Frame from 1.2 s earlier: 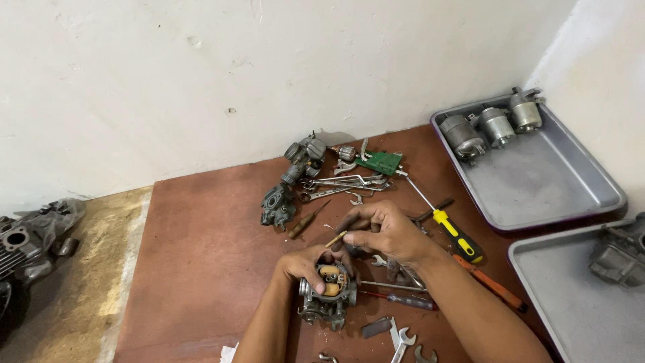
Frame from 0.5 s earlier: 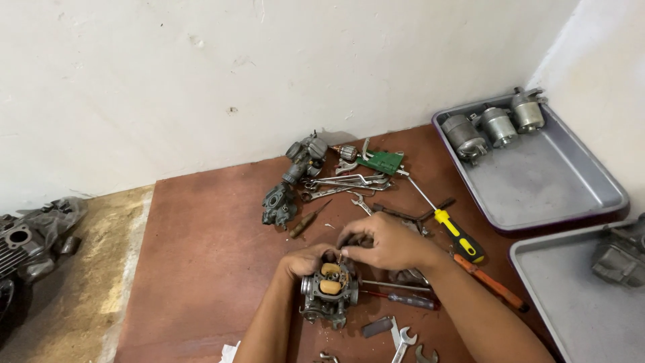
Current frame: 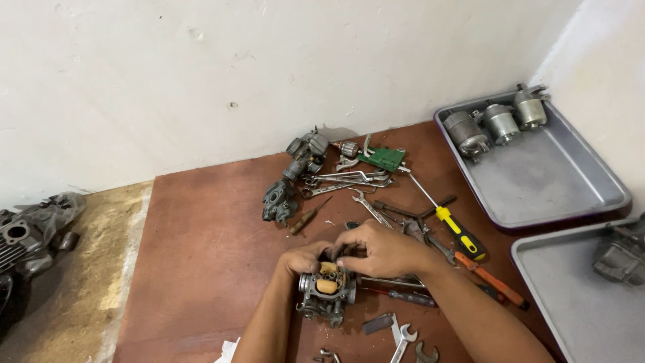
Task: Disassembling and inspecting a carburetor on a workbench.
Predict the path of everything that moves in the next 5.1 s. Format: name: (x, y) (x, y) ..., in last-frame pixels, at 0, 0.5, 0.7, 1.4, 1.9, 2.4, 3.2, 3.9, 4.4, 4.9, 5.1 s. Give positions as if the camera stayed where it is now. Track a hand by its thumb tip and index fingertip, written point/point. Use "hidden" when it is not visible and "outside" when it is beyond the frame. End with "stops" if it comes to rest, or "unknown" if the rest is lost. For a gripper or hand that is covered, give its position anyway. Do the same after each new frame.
carburetor body with yellow floats: (326, 292) (329, 286) (331, 283) (330, 280) stops
thin brass jet tube: (338, 270) (344, 264) (347, 260) (343, 253) (343, 254) (343, 250) (349, 236) (361, 223) (356, 207) (356, 214) (354, 220)
left hand: (331, 280)/(338, 268) (324, 250)/(346, 254) (334, 241)/(352, 251) (325, 223)/(348, 242) (326, 225)/(347, 243) (327, 224)/(347, 243) (328, 220)/(347, 242) stops
right hand: (344, 264)/(337, 260) (350, 260)/(342, 255) (354, 256)/(345, 251) (355, 252)/(342, 243) (353, 251)/(336, 240) (354, 248)/(342, 241) (358, 233)/(349, 222) (357, 236)/(355, 220) (362, 212)/(358, 199) (363, 222)/(354, 208) (361, 230)/(353, 214)

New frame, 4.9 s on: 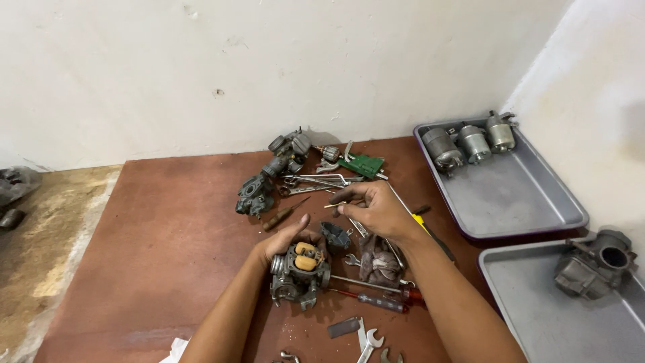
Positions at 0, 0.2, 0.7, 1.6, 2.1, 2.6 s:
carburetor body with yellow floats: (300, 274) (299, 273) (302, 275) (326, 287) stops
thin brass jet tube: (335, 205) (333, 210) (322, 218) (332, 187) (330, 206) (329, 209)
left hand: (307, 216)/(323, 243) (305, 214)/(320, 242) (305, 215)/(321, 239) (349, 248)/(325, 265) (334, 240)/(308, 254) (316, 237)/(306, 227)
right hand: (341, 213)/(333, 198) (338, 221)/(331, 204) (331, 225)/(325, 210) (340, 198)/(340, 180) (339, 213)/(333, 197) (339, 218)/(333, 206)

